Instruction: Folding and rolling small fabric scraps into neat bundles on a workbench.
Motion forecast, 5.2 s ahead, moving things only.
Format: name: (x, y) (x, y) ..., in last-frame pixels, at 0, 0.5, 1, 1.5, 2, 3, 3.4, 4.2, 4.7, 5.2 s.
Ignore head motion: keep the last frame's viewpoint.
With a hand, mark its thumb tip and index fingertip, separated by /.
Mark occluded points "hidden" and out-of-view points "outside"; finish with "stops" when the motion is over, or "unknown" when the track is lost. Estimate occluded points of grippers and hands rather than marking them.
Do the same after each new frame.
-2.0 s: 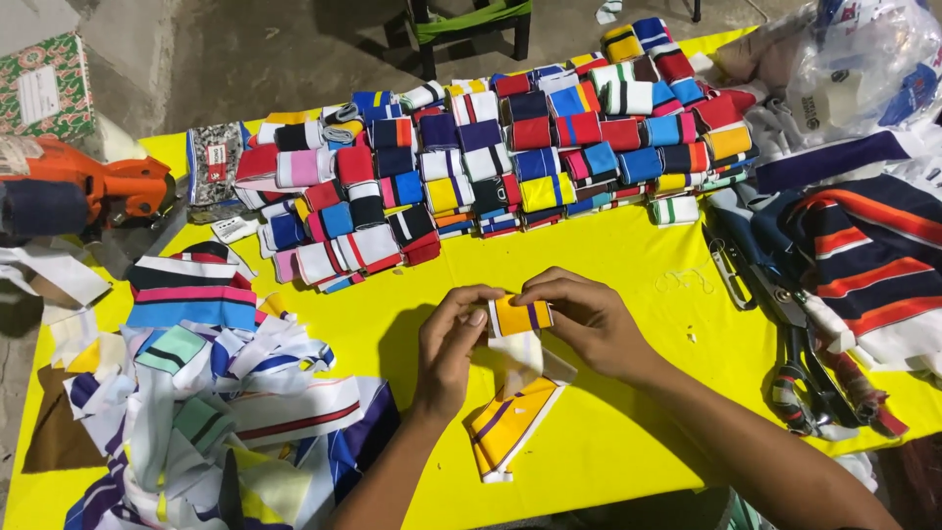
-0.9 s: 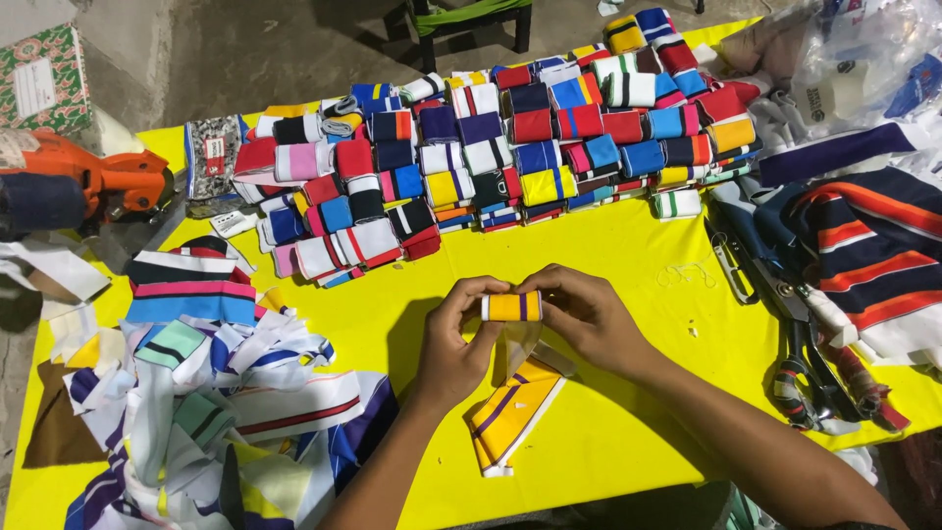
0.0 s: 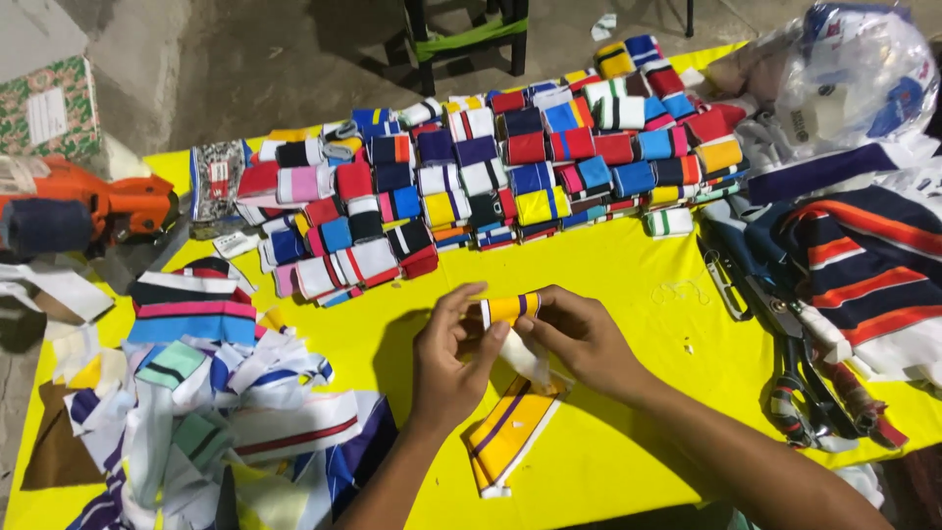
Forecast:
yellow fabric strip with purple stripe: (512, 324) (522, 334) (515, 326) (518, 325) (533, 298) (515, 326) (511, 335) (506, 330) (517, 322) (503, 325)
left hand: (502, 329)/(484, 289) (469, 314)/(493, 291) (504, 327)/(504, 309) (520, 332)/(511, 311) (525, 366)/(526, 376) (493, 324)/(493, 311) (504, 328)/(502, 317) (493, 330)/(489, 313) (504, 326)/(500, 312) (508, 332)/(497, 319)
right hand: (523, 326)/(510, 318) (556, 315)/(528, 308) (529, 322)/(511, 309) (541, 309)/(523, 293) (565, 286)/(544, 276) (533, 324)/(512, 305) (539, 326)/(511, 302) (525, 328)/(508, 310) (552, 306)/(525, 280) (518, 323)/(491, 307)

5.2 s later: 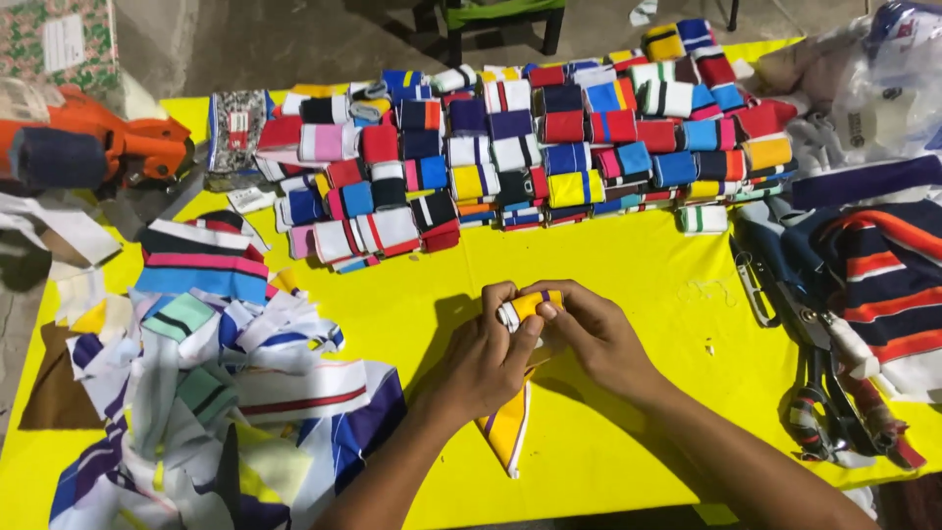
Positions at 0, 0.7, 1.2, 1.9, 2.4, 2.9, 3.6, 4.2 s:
left hand: (538, 317)/(523, 304) (529, 309)/(514, 298) (522, 299)/(529, 288) (552, 332)/(534, 275) (526, 318)/(538, 314) (528, 318)/(528, 299) (535, 321)/(528, 306) (526, 319)/(522, 298)
right hand: (545, 310)/(518, 291) (549, 313)/(529, 291) (556, 310)/(537, 289) (548, 314)/(529, 290) (553, 319)/(542, 303) (562, 315)/(546, 291) (551, 323)/(538, 288) (553, 318)/(537, 297)

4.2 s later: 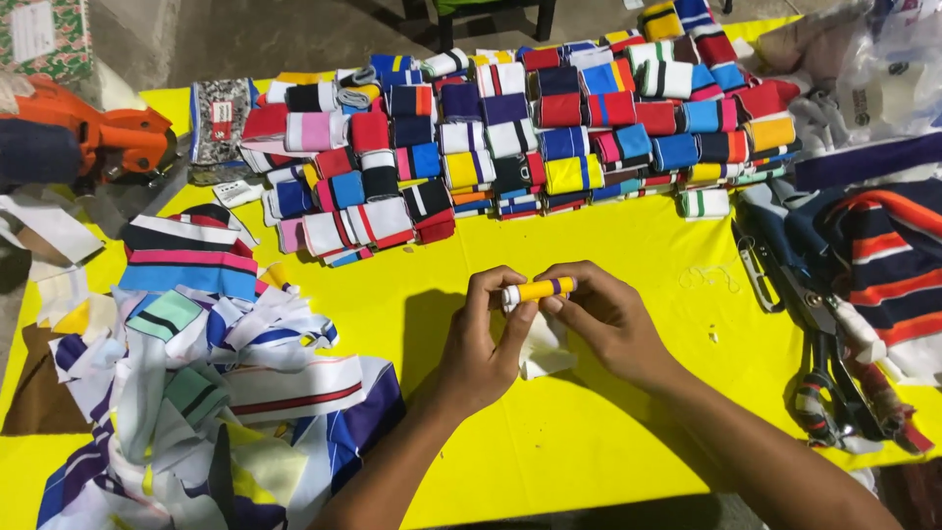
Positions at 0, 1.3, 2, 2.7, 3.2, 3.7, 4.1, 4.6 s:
yellow fabric strip with purple stripe: (539, 294) (524, 291) (530, 295) (518, 289) (522, 302) (518, 284) (521, 280) (526, 281)
left hand: (526, 307)/(521, 285) (515, 300)/(519, 300) (522, 297)/(523, 285) (513, 296)/(514, 286) (514, 312)/(509, 288) (520, 296)/(504, 264) (518, 289)/(515, 278) (521, 289)/(517, 280)
right hand: (553, 306)/(536, 285) (537, 302)/(518, 292) (565, 302)/(530, 273) (535, 298)/(521, 286) (550, 299)/(524, 278) (538, 293)/(525, 262) (536, 290)/(524, 271) (536, 292)/(526, 277)

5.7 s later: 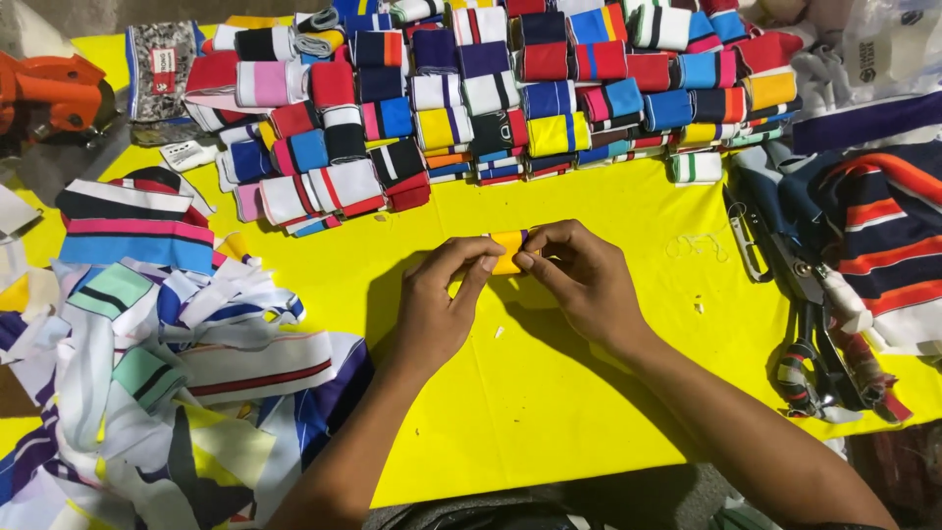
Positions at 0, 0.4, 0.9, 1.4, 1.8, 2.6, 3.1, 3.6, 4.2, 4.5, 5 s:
yellow fabric strip with purple stripe: (508, 252) (503, 251) (433, 248) (217, 218) (245, 237) (254, 237) (265, 239) stops
narrow white fabric strip with blue stripe: (263, 314) (263, 314) (263, 314) (263, 314) (263, 314) (263, 314) (263, 314) (263, 314) (280, 312) (355, 310) (539, 265)
left hand: (485, 256)/(500, 247) (495, 261)/(504, 252) (418, 252)/(429, 240) (207, 221)/(205, 203) (240, 238)/(241, 221) (237, 232)/(230, 225) (247, 229)/(246, 217) (239, 223)/(241, 228) (271, 301)/(253, 291) (392, 301)/(387, 312) (518, 248)/(522, 242)
right hand: (523, 264)/(529, 250) (524, 266)/(524, 250) (530, 260)/(521, 244) (515, 276)/(503, 261) (520, 277)/(500, 261) (513, 279)/(495, 268) (513, 283)/(495, 274) (516, 281)/(498, 278) (514, 284)/(500, 277) (513, 285)/(497, 286) (547, 275)/(535, 283)

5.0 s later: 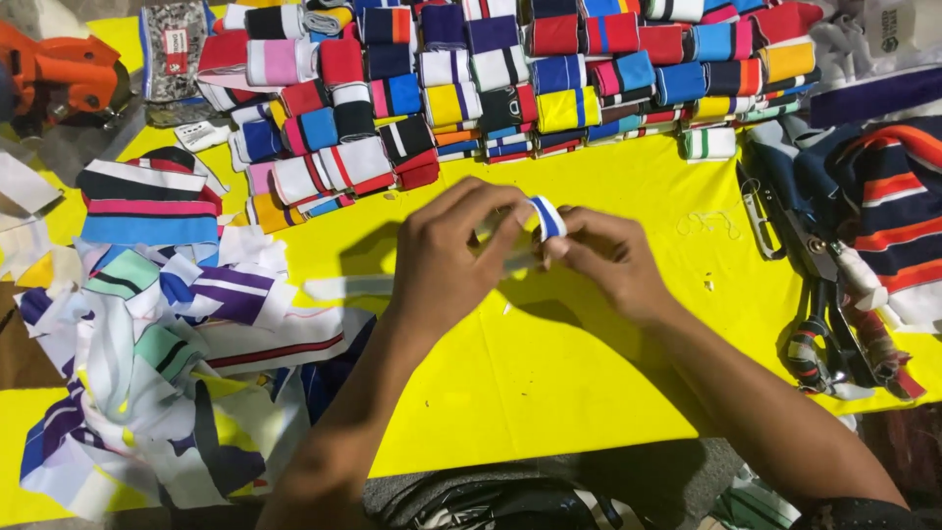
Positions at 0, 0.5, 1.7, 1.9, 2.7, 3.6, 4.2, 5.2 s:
narrow white fabric strip with blue stripe: (542, 228) (604, 199) (546, 259) (544, 264) (531, 250) (541, 249) (520, 242) (530, 237)
left hand: (521, 214)/(526, 208) (523, 271)/(522, 248) (492, 269)/(511, 256) (489, 274)/(513, 261) (523, 248)/(519, 229) (517, 247)/(518, 229) (504, 234)/(505, 224) (509, 232)/(498, 209)
right hand: (551, 244)/(540, 253) (730, 100)/(710, 117) (519, 268)/(498, 240) (515, 269)/(503, 255) (549, 237)/(532, 223) (544, 236)/(533, 221) (532, 254)/(524, 250) (536, 241)/(528, 212)

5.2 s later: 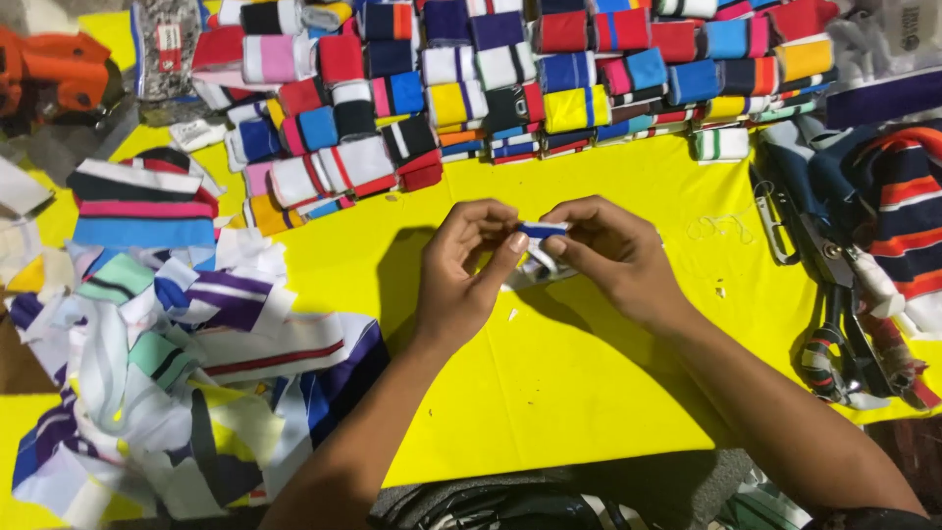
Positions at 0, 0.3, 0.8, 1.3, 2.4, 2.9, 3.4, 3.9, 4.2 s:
narrow white fabric strip with blue stripe: (542, 243) (537, 250) (536, 253) (533, 254) (531, 255) (525, 260) (529, 266) (530, 252) (546, 260)
left hand: (523, 241)/(510, 216) (536, 273)/(534, 213) (526, 259)/(522, 229) (524, 265)/(524, 229) (519, 247)/(521, 236) (506, 250)/(528, 234) (513, 257)/(526, 251) (526, 254)/(523, 226) (540, 265)/(540, 230)
right hand: (550, 249)/(541, 219) (547, 258)/(538, 225) (553, 253)/(546, 236) (552, 256)/(546, 239) (538, 273)/(529, 253) (539, 274)/(525, 258) (545, 269)/(532, 255) (539, 269)/(526, 248) (549, 258)/(534, 240)

